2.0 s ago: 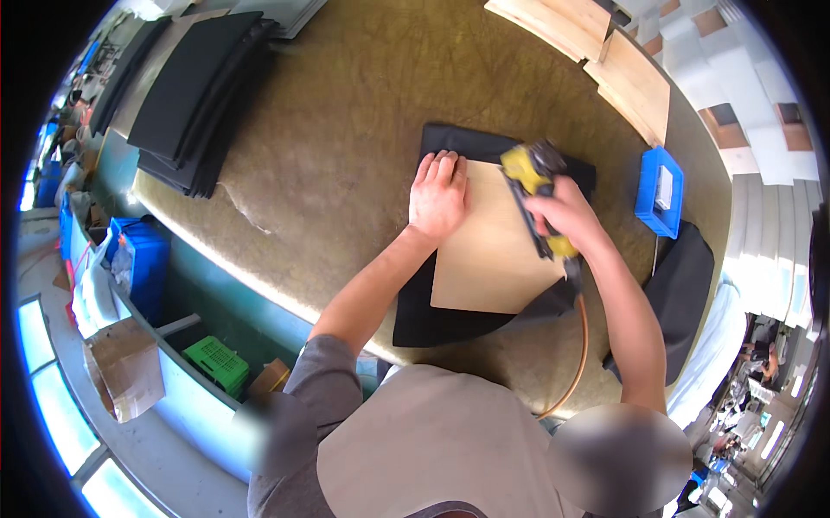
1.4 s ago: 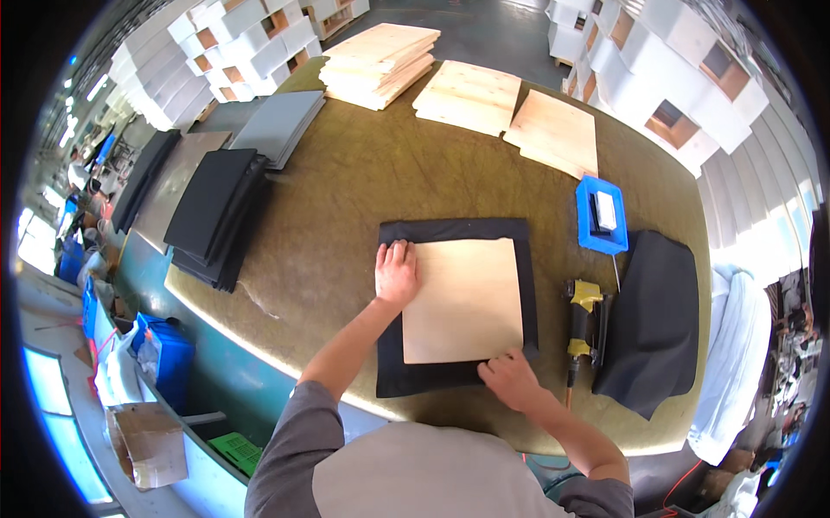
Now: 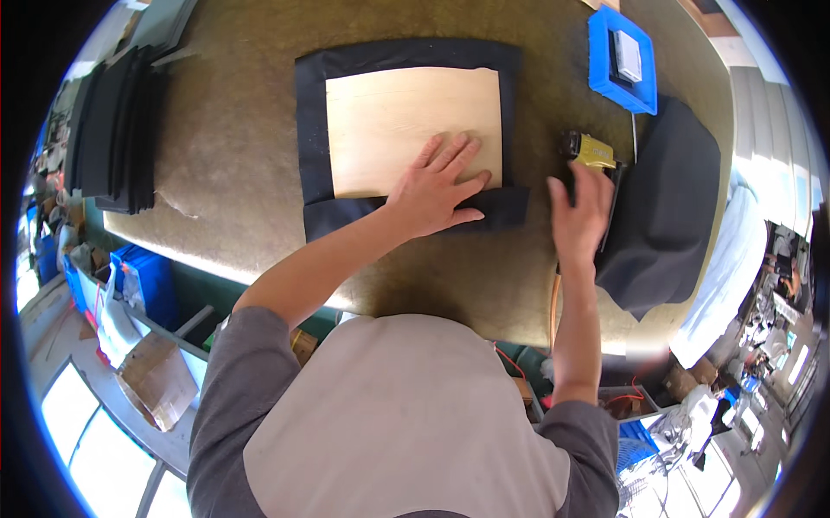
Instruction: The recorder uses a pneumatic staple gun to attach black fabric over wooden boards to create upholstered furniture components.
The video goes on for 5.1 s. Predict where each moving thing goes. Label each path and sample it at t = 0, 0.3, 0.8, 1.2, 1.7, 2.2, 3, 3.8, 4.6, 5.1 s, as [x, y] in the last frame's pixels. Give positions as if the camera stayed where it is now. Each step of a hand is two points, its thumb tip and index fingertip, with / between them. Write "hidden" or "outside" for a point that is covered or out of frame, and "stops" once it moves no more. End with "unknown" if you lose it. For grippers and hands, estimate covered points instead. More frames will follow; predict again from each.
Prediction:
yellow pneumatic staple gun: [593, 166] [597, 181] [523, 250] [524, 230] [459, 157] [440, 211] [502, 244] [496, 242] [592, 229] [592, 229]
wooden board wrapped in black fabric: [412, 133] [420, 129] [426, 132] [419, 129] [415, 126] [413, 118] [426, 119] [431, 122] [371, 218] [371, 204]
left hand: [481, 215]/[487, 176] [488, 202]/[495, 164] [493, 184]/[502, 161] [400, 202]/[385, 161] [371, 215]/[350, 217] [368, 189]/[352, 195] [431, 192]/[433, 140] [418, 120]/[425, 89] [325, 225]/[302, 213] [434, 124]/[431, 118]
right hand: [548, 185]/[572, 172] [582, 197]/[613, 172] [515, 264]/[519, 263] [515, 243]/[521, 237] [464, 178]/[467, 166] [443, 235]/[440, 216] [483, 266]/[491, 266] [484, 267]/[495, 251] [489, 160]/[489, 155] [512, 146]/[513, 140]

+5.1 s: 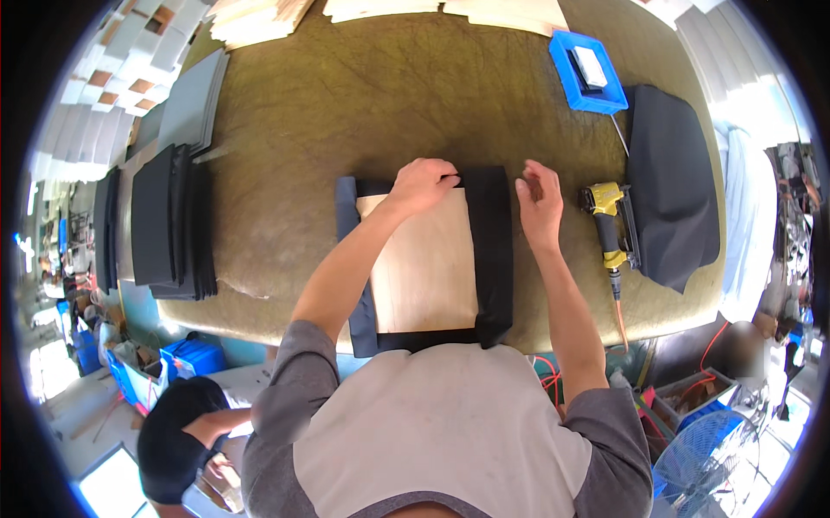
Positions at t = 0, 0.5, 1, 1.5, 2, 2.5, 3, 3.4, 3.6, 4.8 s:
yellow pneumatic staple gun: [608, 225] [608, 225] [608, 225] [608, 225] [614, 226] [545, 240] [560, 190] [540, 195] [540, 195] [553, 185]
wooden board wrapped in black fabric: [423, 262] [422, 264] [424, 270] [417, 282] [427, 283] [431, 278] [426, 275] [420, 278] [419, 283] [432, 284]
left hand: [455, 181]/[451, 177] [473, 188]/[469, 190] [491, 199]/[491, 197] [486, 245]/[491, 224] [497, 249]/[498, 225] [501, 252]/[502, 234] [404, 236]/[388, 217] [365, 226]/[362, 219] [377, 251]/[366, 233] [380, 261]/[377, 242]
right hand: [523, 180]/[522, 175] [508, 203]/[510, 191] [500, 229]/[493, 210] [535, 240]/[537, 223] [600, 238]/[609, 228] [541, 256]/[541, 257] [551, 212]/[557, 190] [399, 211]/[398, 202] [377, 214]/[374, 209] [562, 198]/[578, 161]

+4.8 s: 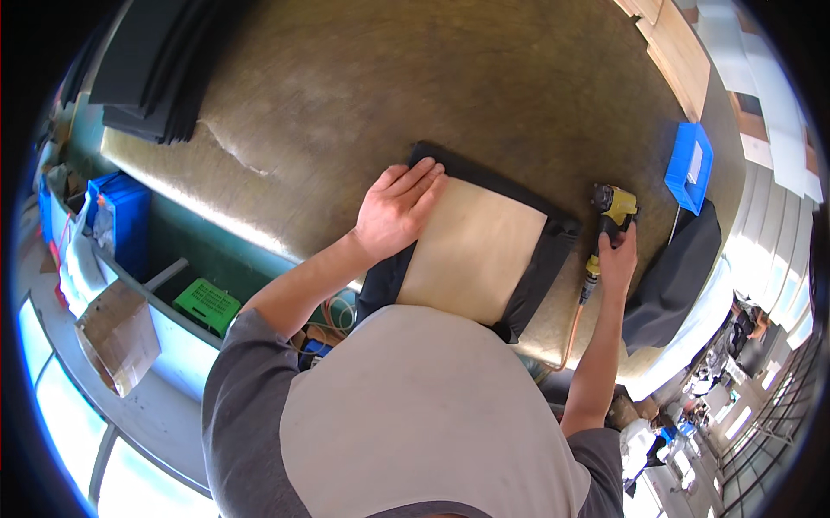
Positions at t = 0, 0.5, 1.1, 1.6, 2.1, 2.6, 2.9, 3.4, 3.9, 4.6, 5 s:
yellow pneumatic staple gun: [610, 223] [595, 230] [504, 196] [483, 183] [551, 264] [571, 263] [581, 263] [563, 237] [593, 219] [618, 228] [618, 228]
wooden board wrapped in black fabric: [469, 249] [466, 250] [457, 259] [457, 262] [465, 253] [464, 257] [465, 255] [465, 253] [470, 245] [447, 154] [450, 238]
left hand: [427, 195]/[440, 175] [431, 202]/[441, 177] [433, 208]/[444, 183] [434, 212]/[442, 189] [492, 202]/[508, 182] [484, 235]/[494, 206] [487, 233]/[498, 201] [484, 236]/[492, 215] [459, 275]/[462, 242] [466, 171]/[488, 147] [451, 273]/[474, 264]
right hand: [605, 235]/[635, 217] [582, 236]/[585, 216] [495, 215]/[491, 206] [483, 210]/[487, 209] [542, 289]/[547, 279] [552, 280]/[554, 278] [567, 273]/[566, 271] [556, 252]/[557, 246] [581, 232]/[590, 222] [425, 290]/[439, 273] [519, 215]/[536, 210]

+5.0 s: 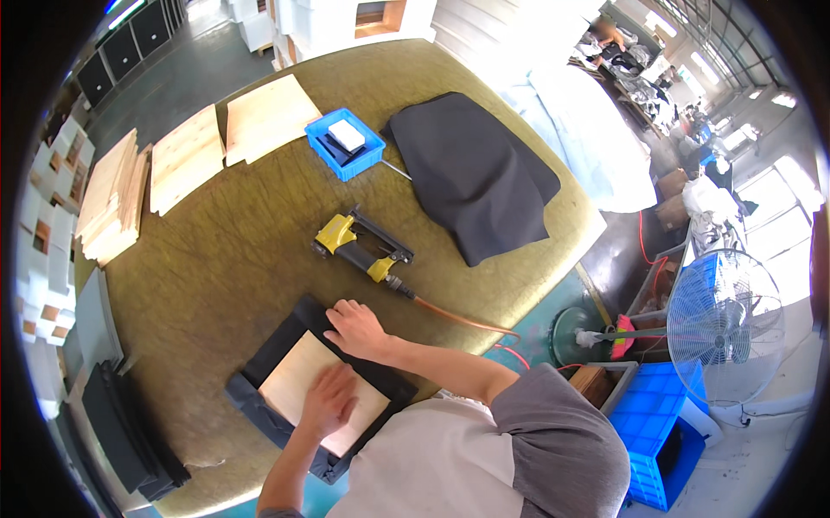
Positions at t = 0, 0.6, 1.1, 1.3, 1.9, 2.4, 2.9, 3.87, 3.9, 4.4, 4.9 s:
yellow pneumatic staple gun: [359, 251] [359, 251] [359, 251] [359, 251] [359, 251] [361, 240] [367, 308] [326, 295] [326, 295] [326, 295] [347, 273]
left hand: [353, 402]/[353, 383] [283, 336]/[267, 317] [309, 308]/[310, 310] [309, 311]/[311, 311] [336, 339]/[333, 324] [353, 341]/[339, 323] [359, 341]/[350, 325] [269, 401]/[258, 396] [273, 400]/[260, 395] [282, 413]/[270, 407] [289, 402]/[274, 393]
right hand: [329, 332]/[330, 317] [300, 320]/[302, 315] [330, 312]/[324, 300] [334, 320]/[322, 311] [357, 335]/[351, 334] [375, 249]/[370, 225] [382, 317]/[384, 316] [258, 370]/[254, 366] [255, 373]/[252, 370] [288, 398]/[274, 395] [354, 280]/[341, 249]

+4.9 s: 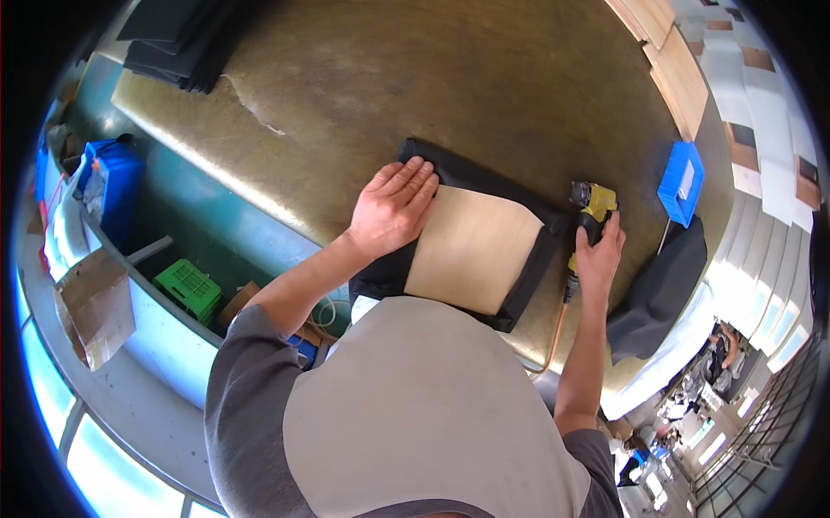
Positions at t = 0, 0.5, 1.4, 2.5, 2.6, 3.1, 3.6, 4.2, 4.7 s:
yellow pneumatic staple gun: [590, 224] [531, 214] [522, 223] [557, 244] [576, 254] [576, 265] [522, 226] [602, 281] [595, 286]
wooden board wrapped in black fabric: [467, 243] [376, 264] [383, 286] [541, 268] [535, 265] [545, 269] [504, 268] [552, 338] [608, 274]
left hand: [431, 197]/[435, 174] [430, 202]/[432, 185] [433, 206]/[436, 189] [482, 236]/[495, 211] [482, 235]/[495, 211] [472, 235]/[485, 205] [448, 227]/[456, 204] [362, 275]/[388, 256] [392, 140]/[390, 112]
right hand: [580, 228]/[607, 209] [527, 231]/[523, 215] [512, 242]/[515, 241] [549, 259]/[549, 254] [560, 263]/[559, 259] [561, 274]/[562, 266] [512, 241]/[512, 242] [582, 283]/[584, 290] [577, 283]/[578, 290]

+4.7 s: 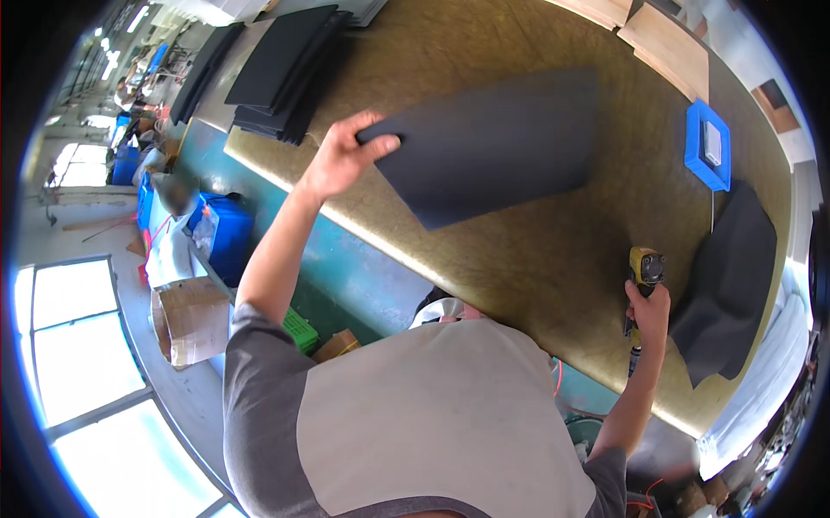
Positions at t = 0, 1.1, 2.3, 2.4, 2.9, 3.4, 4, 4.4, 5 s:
yellow pneumatic staple gun: [645, 280] [627, 281] [628, 332] [627, 329] [639, 318] [647, 345] stops
wooden board wrapped in black fabric: [486, 145] [173, 47] [350, 24] stops
black fabric sheet: [728, 285] [728, 285] [738, 305] [733, 299] [734, 302] [741, 322] [721, 341] [695, 288] [625, 139]
left hand: [399, 148]/[399, 134] [211, 70]/[204, 60] [580, 321]/[605, 310] [587, 337]/[613, 329] [605, 322]/[628, 315] [684, 303]/[716, 285] [658, 270]/[681, 261] [588, 148]/[601, 140] [518, 7]/[505, 10]
right hand: [628, 283]/[633, 293] [614, 292]/[635, 285] [674, 308]/[698, 304] [671, 307]/[688, 299] [687, 301]/[691, 298] [706, 302]/[704, 307] [691, 329]/[709, 315] [707, 302]/[723, 290] [690, 167]/[706, 158]

